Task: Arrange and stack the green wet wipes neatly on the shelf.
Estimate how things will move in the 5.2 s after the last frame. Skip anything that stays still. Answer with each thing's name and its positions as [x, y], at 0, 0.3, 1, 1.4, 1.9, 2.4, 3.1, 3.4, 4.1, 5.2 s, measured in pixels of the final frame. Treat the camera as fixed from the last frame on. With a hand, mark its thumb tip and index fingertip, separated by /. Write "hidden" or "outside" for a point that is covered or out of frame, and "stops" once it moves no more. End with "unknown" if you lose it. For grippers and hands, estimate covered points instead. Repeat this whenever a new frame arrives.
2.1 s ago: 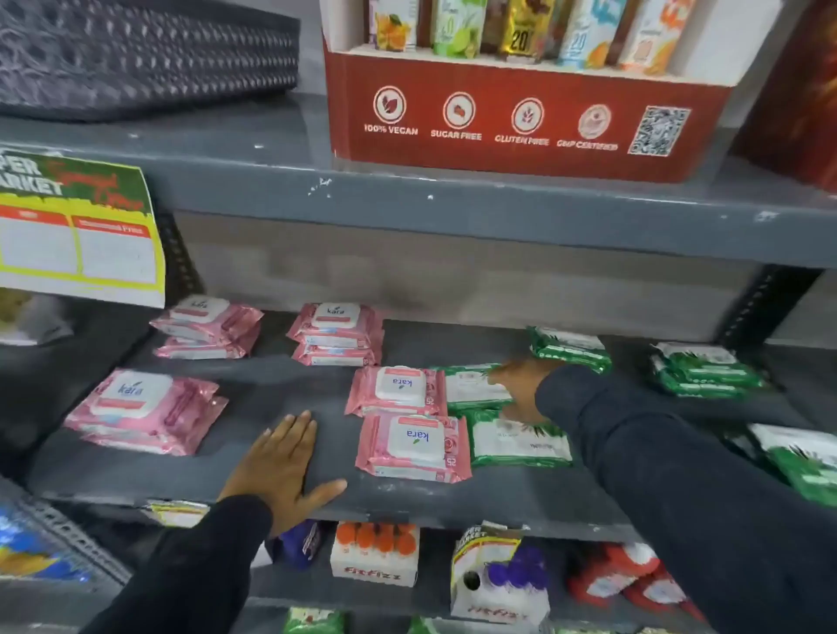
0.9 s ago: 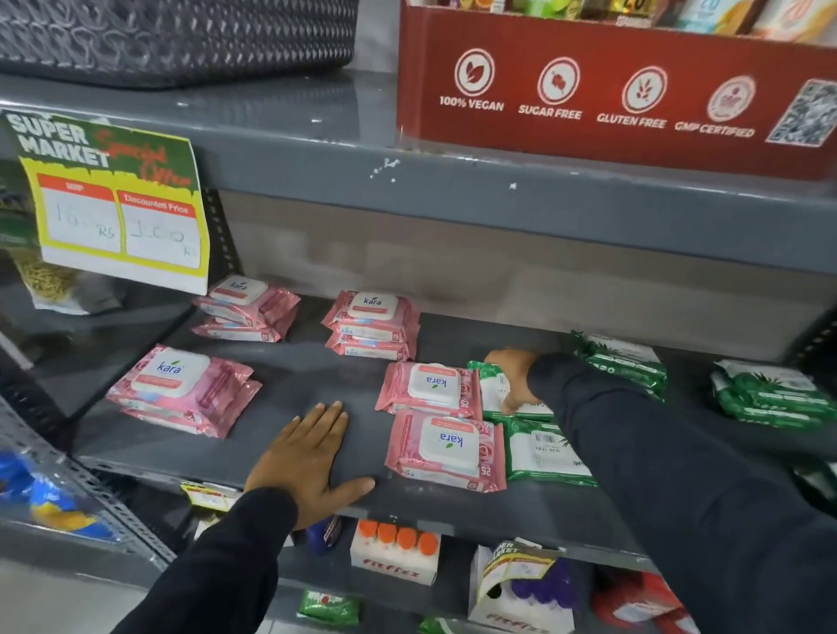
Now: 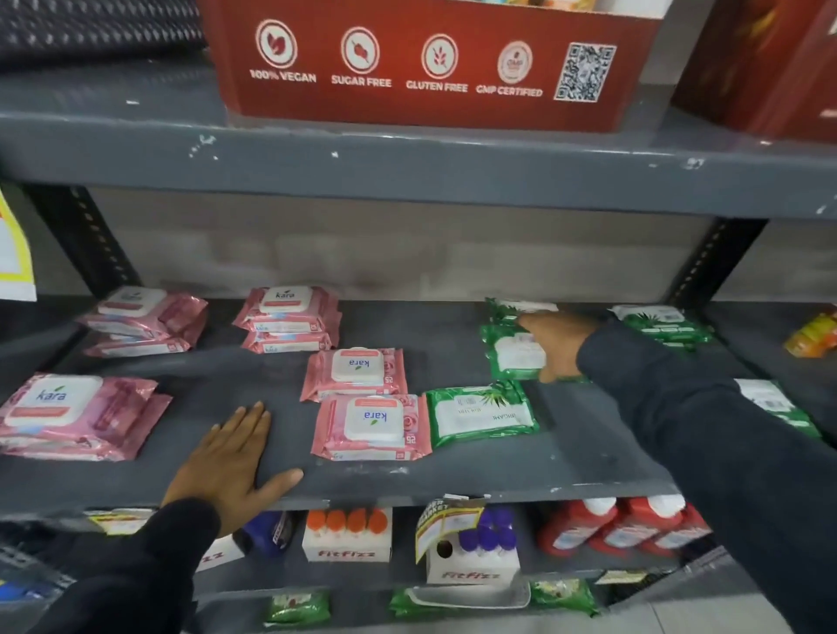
green wet wipes pack: [531, 353] [574, 406] [577, 410] [583, 424] [581, 422] [583, 415] [575, 414] [590, 425] stops
green wet wipes pack: [480, 412] [480, 412] [480, 412] [480, 412] [480, 412] [480, 412] [480, 412] [480, 412] [510, 342] [575, 391]
right hand: [548, 380]/[525, 325] [591, 434]/[561, 371] [580, 434]/[565, 365] [555, 391]/[589, 366] [630, 422]/[556, 387] [580, 447]/[583, 396] [580, 445]/[570, 375] [523, 423]/[499, 349] [518, 379]/[501, 315] [594, 420]/[589, 351]

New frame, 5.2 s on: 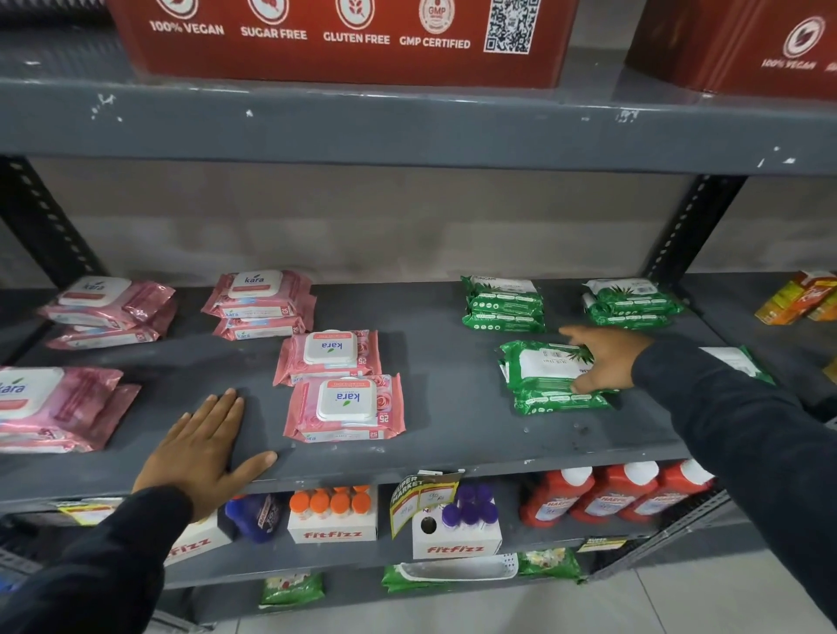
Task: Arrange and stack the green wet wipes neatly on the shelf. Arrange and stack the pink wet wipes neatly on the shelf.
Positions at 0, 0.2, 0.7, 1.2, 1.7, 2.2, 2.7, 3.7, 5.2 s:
green wet wipes pack: [560, 399] [560, 399] [560, 399] [560, 399] [560, 399] [560, 399] [549, 403] [509, 405] [509, 405]
green wet wipes pack: [549, 366] [543, 356] [547, 371] [550, 362] [550, 365] [549, 365] [538, 371] [499, 379] hidden
pink Kara wet wipes pack: [328, 356] [328, 356] [328, 356] [328, 356] [328, 356] [328, 356] [328, 356] [328, 356] [283, 350]
left hand: [268, 453]/[236, 395] [266, 454]/[237, 395] [267, 454]/[236, 396] [268, 454]/[237, 397] [268, 454]/[237, 397] [266, 454]/[238, 397] [267, 454]/[237, 397] [268, 454]/[237, 397] [161, 512]/[122, 460]
right hand: [566, 392]/[562, 326] [531, 371]/[560, 320] [590, 355]/[513, 342] [574, 387]/[566, 360] [565, 394]/[557, 355] [576, 415]/[553, 343] [569, 419]/[542, 348] [503, 430]/[472, 330] [287, 371]/[266, 327]

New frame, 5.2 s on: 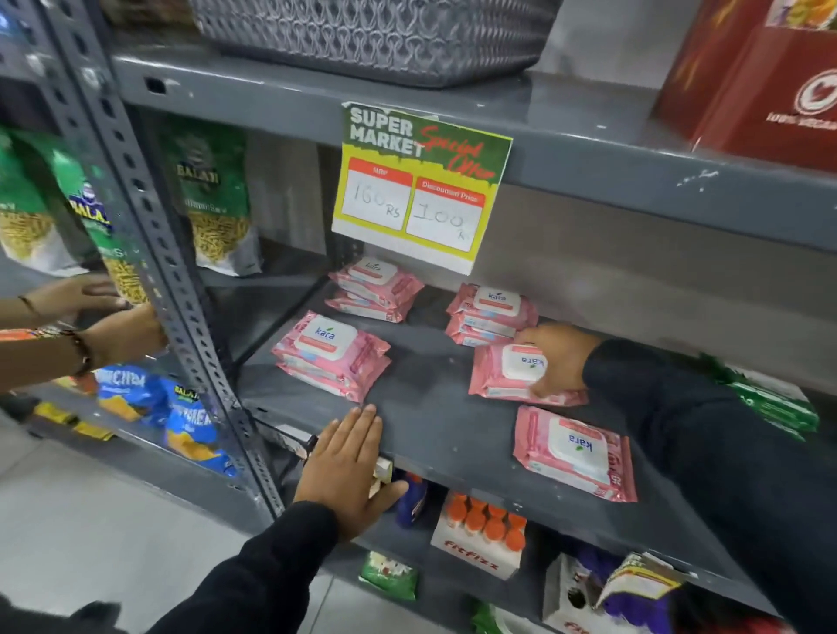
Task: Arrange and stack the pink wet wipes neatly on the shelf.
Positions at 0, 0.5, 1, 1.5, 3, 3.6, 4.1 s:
pink Kara wet wipes pack: [523, 373] [449, 400] [449, 403] [441, 406] [428, 416] stops
pink Kara wet wipes pack: [574, 452] [574, 452] [574, 452] [574, 452] [575, 453] [497, 374] [447, 391]
left hand: [403, 479]/[373, 418] [407, 489]/[376, 417] [406, 494]/[374, 425] [405, 495]/[374, 423] [394, 508]/[374, 427] [393, 508]/[374, 425] [391, 501]/[375, 419]
right hand: [527, 395]/[509, 346] [456, 428]/[454, 381] [483, 395]/[432, 381] [450, 422]/[458, 384] [561, 474]/[536, 388] [479, 408]/[483, 329] [436, 424]/[439, 346]

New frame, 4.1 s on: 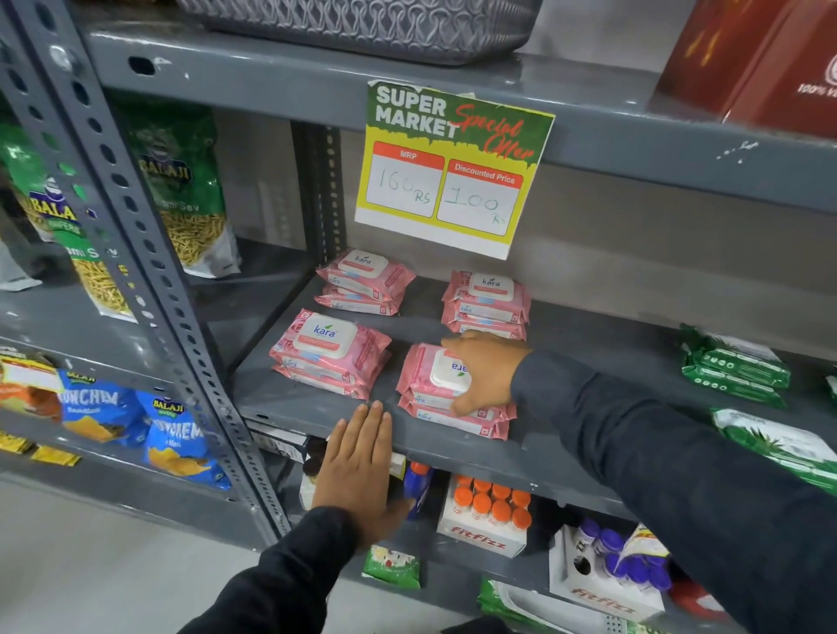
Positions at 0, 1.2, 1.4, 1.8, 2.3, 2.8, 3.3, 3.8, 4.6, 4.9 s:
left hand: [407, 495]/[382, 415] [407, 509]/[380, 426] [405, 508]/[381, 424] [406, 507]/[381, 424] [407, 509]/[379, 428] [407, 505]/[380, 427] [407, 512]/[379, 430] [410, 497]/[383, 413] [407, 419]/[393, 368] [361, 340]/[343, 316]
right hand: [448, 415]/[441, 336] [515, 384]/[434, 357] [490, 401]/[445, 354] [449, 412]/[478, 362] [427, 396]/[442, 316] [421, 390]/[437, 339] [453, 350]/[475, 307] [577, 403]/[593, 380] [572, 402]/[582, 386] [571, 412]/[583, 393]

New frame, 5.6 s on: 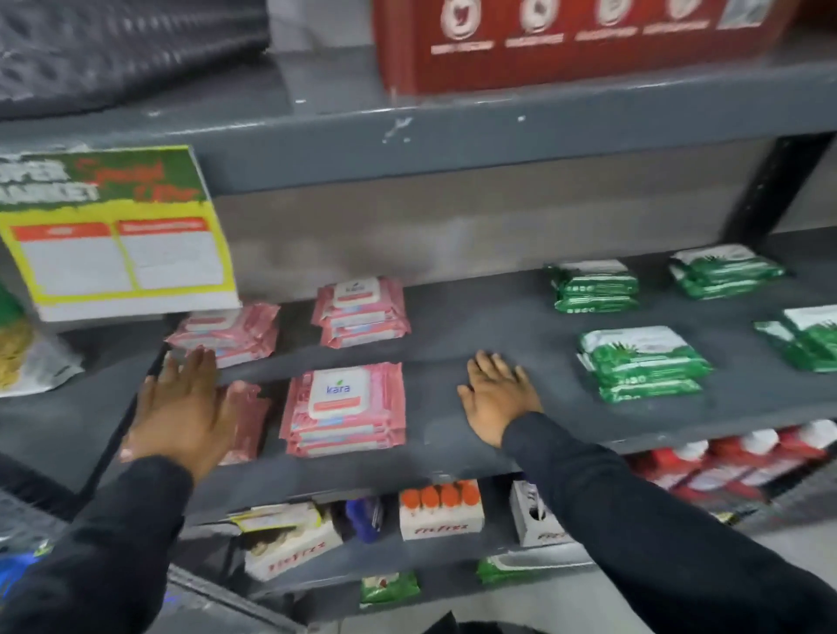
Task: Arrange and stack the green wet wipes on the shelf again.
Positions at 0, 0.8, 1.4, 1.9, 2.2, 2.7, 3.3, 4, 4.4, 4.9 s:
stack of green wet wipes packs: [806, 337] [806, 337] [806, 337] [806, 337] [813, 341] [815, 341] [777, 341] [826, 331] stops
left hand: [238, 384]/[205, 360] [525, 418]/[489, 380] [530, 417]/[487, 380] [545, 413]/[489, 384] [546, 413]/[490, 382] [536, 416]/[491, 379] stops
right hand: [463, 386]/[473, 358] [604, 335]/[607, 348] [665, 290]/[648, 276] [811, 304]/[802, 321] [811, 307]/[797, 318] outside [811, 303]/[816, 324] [593, 414]/[567, 369] [592, 395]/[586, 378] [588, 405]/[574, 336]

